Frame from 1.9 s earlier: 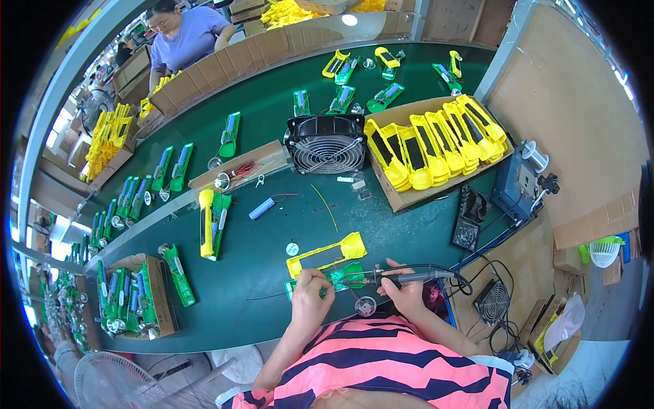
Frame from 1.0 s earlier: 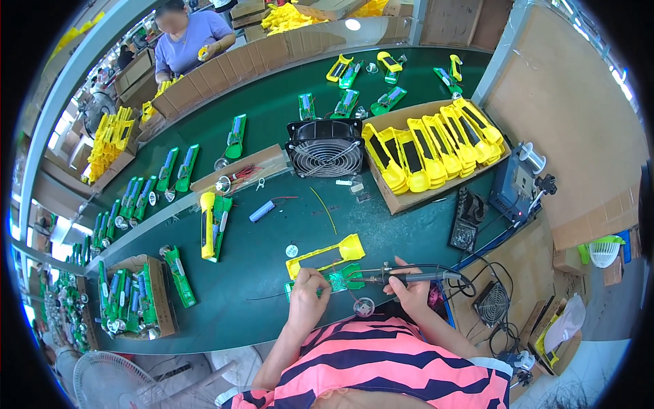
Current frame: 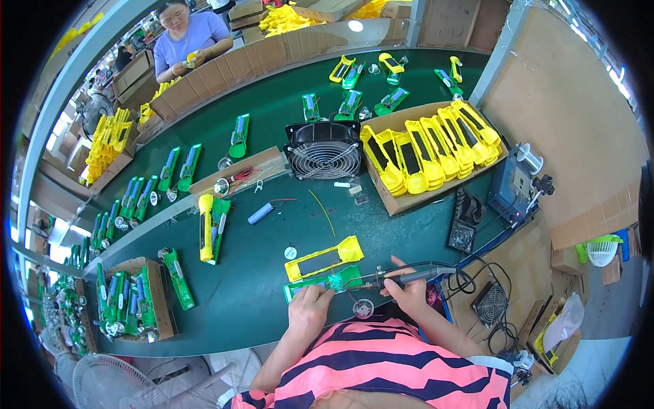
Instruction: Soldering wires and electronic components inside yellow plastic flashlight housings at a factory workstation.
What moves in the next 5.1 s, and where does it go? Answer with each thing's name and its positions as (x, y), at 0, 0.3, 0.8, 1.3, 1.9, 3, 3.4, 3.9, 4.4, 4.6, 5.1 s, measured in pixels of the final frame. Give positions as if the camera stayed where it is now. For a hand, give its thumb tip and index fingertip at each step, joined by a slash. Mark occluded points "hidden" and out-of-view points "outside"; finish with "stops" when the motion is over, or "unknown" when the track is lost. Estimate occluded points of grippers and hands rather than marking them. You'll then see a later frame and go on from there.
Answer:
soldering iron: (404, 277) (400, 275) (400, 274) (401, 274) (403, 273) (423, 193) (405, 181) (398, 180) (421, 166) (442, 213) (375, 279)
yellow flashlight housing: (324, 260) (324, 260) (324, 260) (324, 260) (324, 260) (293, 211) (284, 91) (299, 87) stops
green flashlight half with battery: (327, 282) (327, 282) (325, 282) (326, 281) hidden (317, 222) (297, 94) (310, 91) stops
yellow flashlight housing: (380, 157) (380, 157) (380, 157) (380, 157) (380, 157) (380, 157) (380, 157) (380, 157) (390, 142) (391, 186) (350, 248)
green flashlight half with battery: (311, 107) (311, 107) (311, 107) (311, 107) (311, 107) (311, 107) (311, 107) (324, 57) (309, 275) (300, 298) (307, 304)
right hand: (384, 281)/(385, 278) (381, 280)/(382, 278) (381, 280)/(382, 274) (383, 279)/(383, 272) (383, 279)/(384, 271) (406, 201)/(421, 177) (392, 195)/(403, 168) (396, 191)/(398, 164) (418, 167)/(421, 148) (427, 207)/(434, 192) (374, 282)/(371, 269)

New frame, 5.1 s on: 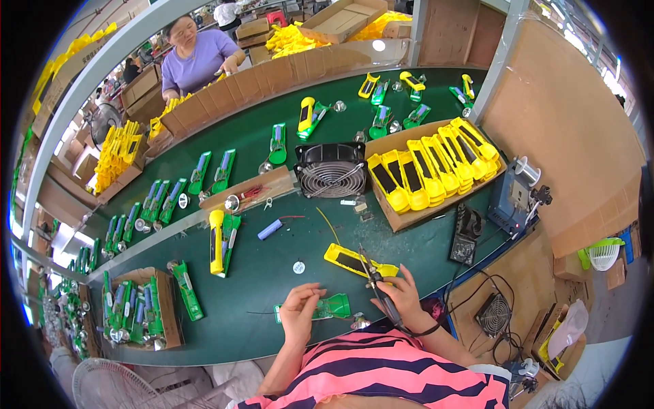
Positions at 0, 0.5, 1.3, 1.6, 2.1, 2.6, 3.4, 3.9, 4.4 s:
soldering iron: (381, 291) (373, 306) (367, 286) (380, 281) (377, 291) (380, 291) (372, 288) (396, 286) (386, 280)
yellow flashlight housing: (358, 263) (337, 293) (333, 295) (338, 292) (338, 294) (338, 295) (335, 292) (330, 296) (331, 297)
left hand: (317, 297)/(319, 293) (303, 294)/(305, 293) (306, 297)/(308, 298) (308, 296)/(310, 297) (304, 296)/(305, 298) (304, 296)/(305, 297) (337, 312)/(340, 306) (329, 300)/(328, 300) (330, 301)/(329, 301)
right hand: (380, 294)/(378, 283) (370, 309)/(366, 297) (355, 289)/(355, 286) (362, 288)/(361, 283) (367, 308)/(372, 283) (372, 305)/(375, 281) (365, 303)/(368, 278) (377, 298)/(379, 284) (373, 287)/(372, 283)

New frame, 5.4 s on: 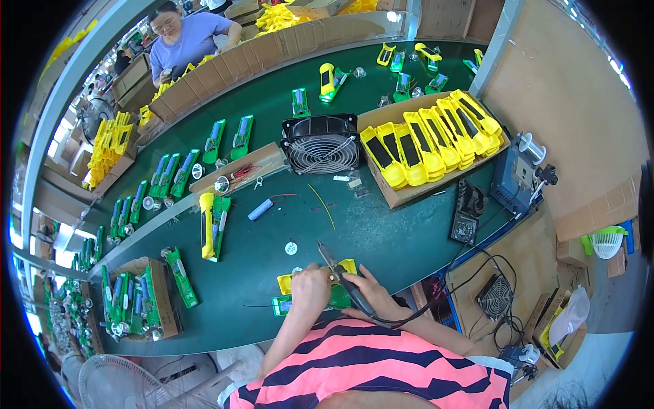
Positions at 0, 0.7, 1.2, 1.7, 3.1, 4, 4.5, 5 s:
soldering iron: (347, 285) (365, 272) (400, 282) (396, 281) (401, 279) (399, 275) (395, 274) (406, 269)
green flashlight half with battery: (319, 302) (328, 286) (327, 286) stops
left hand: (326, 278)/(325, 277) (328, 292)/(328, 287) (325, 296)/(322, 293) (324, 295)/(322, 294) (314, 308)/(305, 306) (325, 302)/(329, 294) stops
right hand: (345, 311)/(345, 274) (354, 291)/(353, 257) (381, 285)/(382, 280) (374, 286)/(376, 281) (381, 282)/(380, 277) (381, 282)/(381, 277) (375, 282)/(377, 277) (388, 275)/(388, 265)

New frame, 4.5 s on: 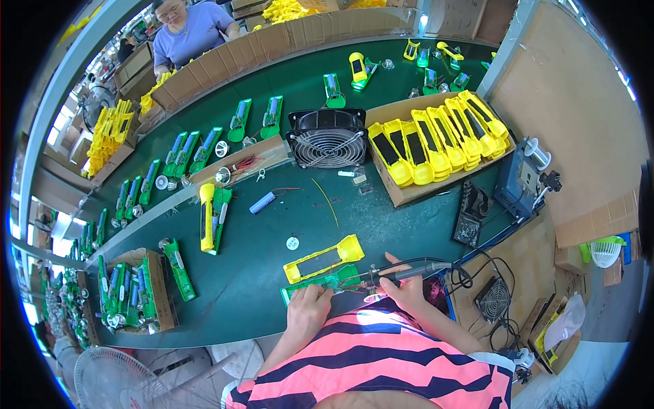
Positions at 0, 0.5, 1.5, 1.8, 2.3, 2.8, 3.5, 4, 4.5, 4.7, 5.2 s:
soldering iron: (399, 273) (409, 268) (453, 245) (454, 247) (468, 234) (434, 150) (392, 255) (375, 264) (380, 291) (372, 270) (363, 265)
yellow flashlight housing: (323, 260) (323, 260) (282, 225) (243, 76) (279, 82) stops
green flashlight half with battery: (324, 283) (325, 282) (302, 239) (260, 82) (291, 88) stops
yellow flashlight housing: hidden hidden hidden hidden hidden (449, 137) (353, 230) (340, 247) (331, 276) (328, 278) (326, 278)
green flashlight half with battery: (273, 116) (273, 116) (273, 116) (273, 116) (290, 99) (286, 124) (302, 294) (306, 298) stops
left hand: (325, 300)/(330, 292) (327, 297)/(331, 291) (279, 264)/(264, 246) (253, 111)/(237, 102) (289, 126)/(299, 121) (306, 148)/(319, 113) (342, 303)/(343, 287) (332, 296)/(333, 288) (297, 281)/(297, 277) (298, 280)/(299, 280) (300, 282)/(302, 283)
right hand: (378, 281)/(380, 275) (391, 274)/(391, 264) (439, 245)/(446, 229) (444, 248)/(453, 232) (458, 234)/(467, 215) (431, 161)/(434, 141) (393, 263)/(387, 242) (376, 271)/(372, 252) (367, 291)/(364, 276) (358, 277)/(356, 269) (350, 269)/(349, 267)

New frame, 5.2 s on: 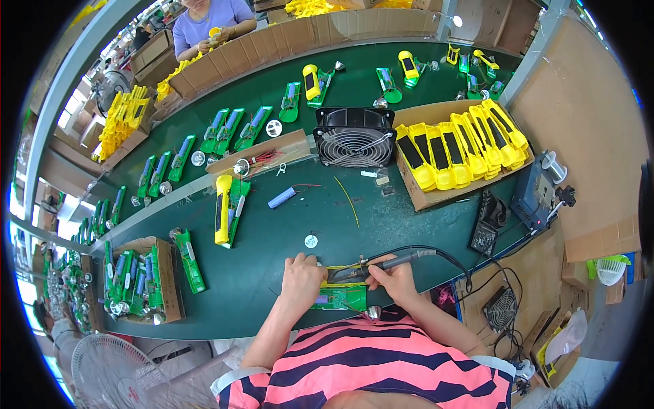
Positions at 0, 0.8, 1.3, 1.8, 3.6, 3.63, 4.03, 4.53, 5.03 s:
soldering iron: (382, 265) (405, 277) (397, 273) (397, 272) (410, 284) (402, 287) (363, 283) (376, 267) (414, 291)
yellow flashlight housing: (345, 275) (352, 275) (350, 274) (352, 274) (335, 274) (336, 274) (335, 272) (338, 257) (340, 254)
green flashlight half with battery: (334, 299) (334, 299) (334, 299) (334, 299) (334, 299) (334, 299) (334, 299) (342, 282) (342, 279)
left hand: (319, 277)/(320, 278) (314, 276)/(317, 277) (314, 274)/(315, 277) (347, 296)/(350, 287) (338, 280)/(340, 278) (338, 280)/(339, 278) (336, 279)/(337, 278) (335, 285)/(333, 281) (335, 290)/(333, 287)
right hand: (369, 268)/(368, 265) (393, 280)/(398, 264) (386, 286)/(392, 262) (387, 288)/(392, 260) (388, 287)/(389, 273) (382, 292)/(384, 274) (356, 308)/(362, 271) (364, 290)/(369, 253) (393, 293)/(394, 284)

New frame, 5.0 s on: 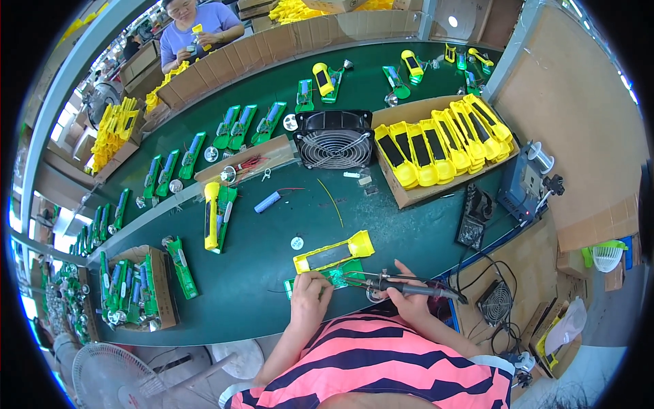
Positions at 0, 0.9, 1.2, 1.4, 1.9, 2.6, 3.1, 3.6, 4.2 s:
soldering iron: (406, 287) (402, 281) (410, 281) (412, 284) (411, 285) (405, 278) (401, 276) (413, 273) (451, 263)
yellow flashlight housing: (333, 254) (333, 254) (333, 254) (333, 254) (333, 254) (333, 254) (333, 254) (333, 254) (317, 258)
left hand: (329, 289)/(327, 286) (327, 288)/(324, 287) (326, 286)/(323, 285) (325, 286)/(322, 283) (307, 306)/(296, 307) (328, 295)/(333, 287) (328, 294)/(333, 288) (328, 292)/(333, 286) (296, 284)/(287, 273)
right hand: (385, 289)/(386, 281) (383, 283)/(384, 279) (392, 280)/(393, 275) (391, 283)/(392, 277) (390, 285)/(390, 279) (384, 282)/(385, 277) (381, 281)/(384, 275) (394, 275)/(395, 271) (437, 261)/(440, 249)

